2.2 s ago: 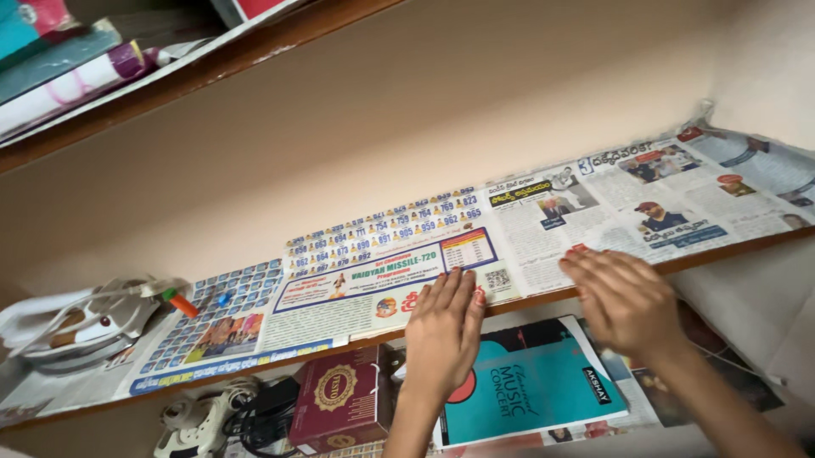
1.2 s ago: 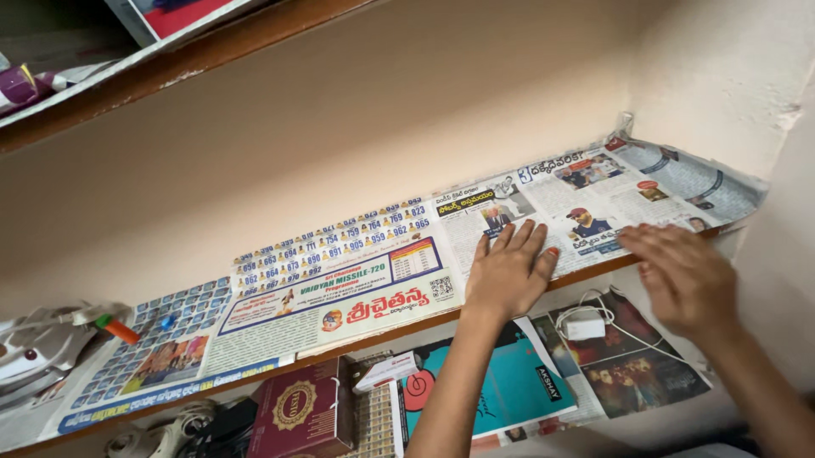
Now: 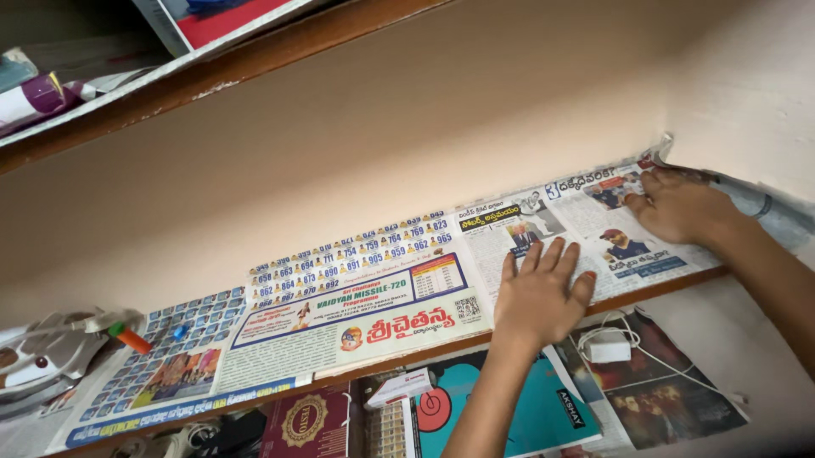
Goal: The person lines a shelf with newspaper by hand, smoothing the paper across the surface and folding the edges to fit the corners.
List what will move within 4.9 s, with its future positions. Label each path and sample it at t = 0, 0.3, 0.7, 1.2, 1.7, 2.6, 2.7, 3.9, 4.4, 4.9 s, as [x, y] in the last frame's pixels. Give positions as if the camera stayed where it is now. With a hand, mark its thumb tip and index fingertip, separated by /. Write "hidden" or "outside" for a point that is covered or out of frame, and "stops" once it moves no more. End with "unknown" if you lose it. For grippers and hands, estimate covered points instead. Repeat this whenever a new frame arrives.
left hand: [588, 276]/[571, 242] [588, 277]/[571, 242] [592, 276]/[572, 242] [593, 277]/[573, 243] [592, 277]/[572, 242] [586, 274]/[564, 240] [588, 274]/[556, 240] [468, 256]/[460, 226] [406, 273]/[397, 245] [356, 284]/[347, 259]
right hand: [632, 197]/[650, 171] [614, 194]/[639, 162] [623, 197]/[631, 180] [625, 196]/[621, 167] [619, 195]/[604, 171] [569, 206]/[579, 206] [547, 217]/[552, 209] [514, 228]/[515, 205] stops

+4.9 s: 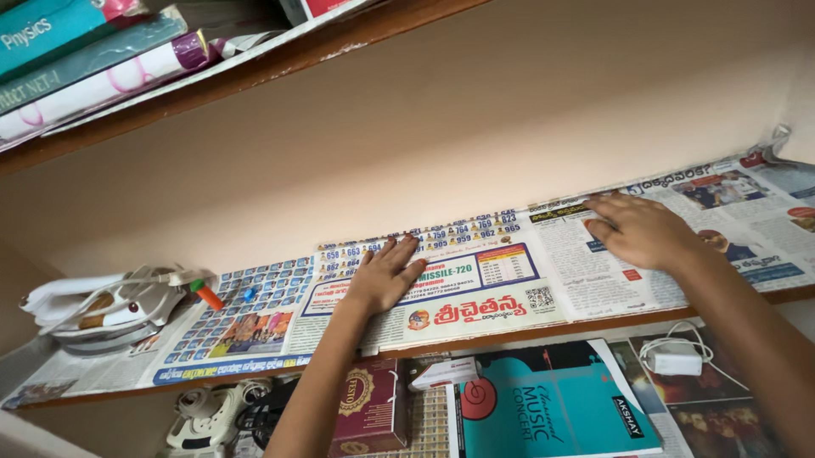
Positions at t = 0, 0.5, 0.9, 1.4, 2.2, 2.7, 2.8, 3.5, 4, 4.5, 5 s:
newspaper sheet with red Telugu advertisement: [550, 248] [550, 247] [548, 245] [546, 246] [536, 251] [525, 261] stops
left hand: [424, 262]/[415, 238] [361, 271]/[345, 252] [396, 263]/[409, 253] [420, 330]/[421, 309] [316, 367]/[314, 344] [327, 363]/[325, 342] [327, 360]/[325, 341] [329, 361]/[333, 344] [329, 364]/[333, 349] [331, 366]/[337, 347] [341, 368]/[348, 341]
right hand: [591, 224]/[593, 201] [591, 223]/[592, 200] [592, 222]/[594, 197] [594, 224]/[598, 197] [573, 226]/[581, 210] [422, 346]/[411, 322] [425, 344]/[415, 323] [434, 340]/[414, 321] [435, 342]/[418, 321] [431, 344]/[412, 323] [426, 346]/[416, 328]

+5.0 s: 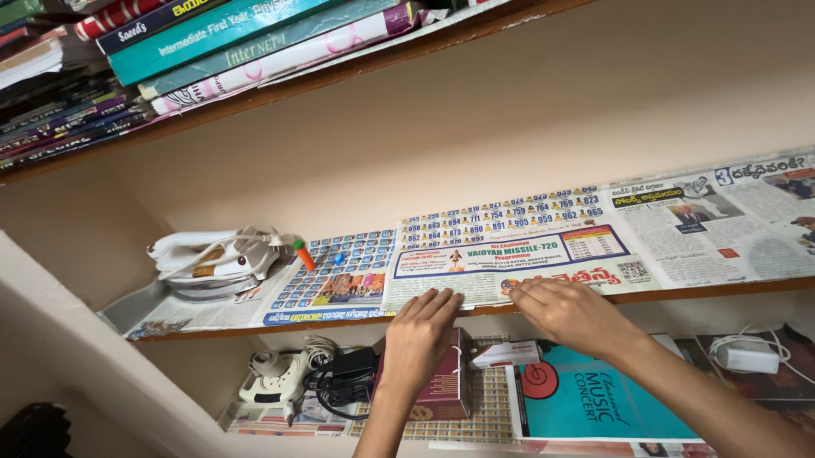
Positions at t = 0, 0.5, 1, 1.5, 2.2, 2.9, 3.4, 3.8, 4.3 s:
newspaper sheet with red Telugu advertisement: [634, 233] [634, 230] [635, 229] [647, 228] [651, 231] [661, 232] [670, 232] [666, 234] [665, 237]
left hand: [449, 319]/[457, 295] [447, 321]/[456, 295] [449, 320]/[457, 298] [506, 291]/[494, 289] [550, 305]/[538, 284] [640, 295]/[620, 282] [699, 302]/[703, 280] stops
right hand: [527, 308]/[517, 291] [484, 328]/[470, 301] [515, 319]/[503, 301] [540, 312]/[534, 298] [594, 312]/[585, 298] [720, 302]/[709, 280] [768, 305]/[756, 284] outside outside

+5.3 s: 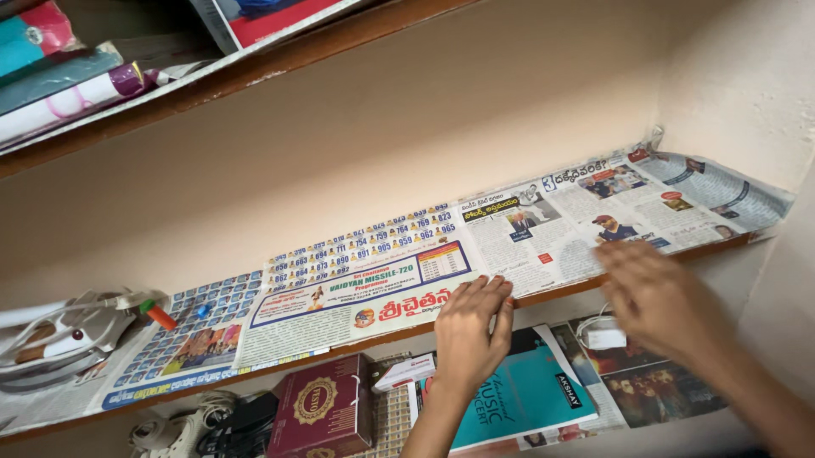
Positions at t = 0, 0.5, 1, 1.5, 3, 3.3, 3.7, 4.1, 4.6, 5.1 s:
newspaper sheet with red Telugu advertisement: [481, 243] [483, 240] [481, 245] [482, 243] [472, 244] [465, 242] [456, 246] stops
left hand: [506, 301]/[508, 288] [506, 299]/[508, 286] [515, 285]/[507, 298] [514, 277]/[506, 294] [506, 285]/[499, 293] [496, 296]/[494, 282] [419, 313]/[421, 301] [359, 325]/[361, 313] [294, 342]/[299, 331] [407, 312]/[406, 301]
right hand: [609, 283]/[605, 254] [708, 240]/[696, 229] [550, 268]/[552, 238] [573, 218]/[580, 185] [618, 243]/[639, 231] [501, 294]/[499, 266] [502, 288]/[500, 272] stops

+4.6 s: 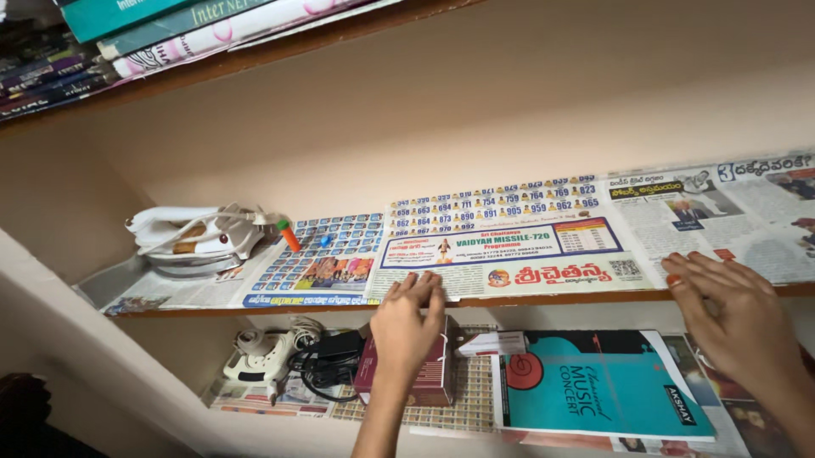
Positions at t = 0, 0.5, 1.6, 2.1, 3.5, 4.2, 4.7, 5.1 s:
left hand: [438, 286]/[439, 277] [565, 283]/[561, 272] [548, 256]/[525, 227] [466, 256]/[445, 230] [520, 255]/[499, 226] [459, 239]/[431, 210] [633, 262]/[616, 230] [634, 261]/[598, 220]
right hand: [678, 287]/[673, 269] [675, 287]/[670, 270] [676, 284]/[671, 268] [684, 286]/[679, 272] [681, 288]/[678, 278] [679, 284]/[676, 278] [643, 237]/[666, 242] [618, 223]/[620, 201]

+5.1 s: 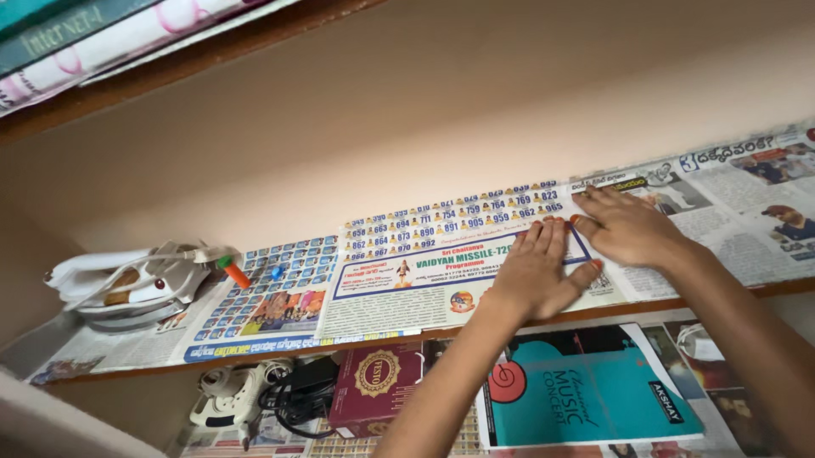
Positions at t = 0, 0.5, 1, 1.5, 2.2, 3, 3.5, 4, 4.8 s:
left hand: [595, 262]/[556, 219] [599, 226]/[580, 193] [567, 218]/[547, 194] [515, 231]/[496, 203] [471, 237]/[451, 213] [399, 243]/[377, 226] [468, 238]/[438, 206] [435, 270]/[420, 245] [522, 295]/[499, 257]

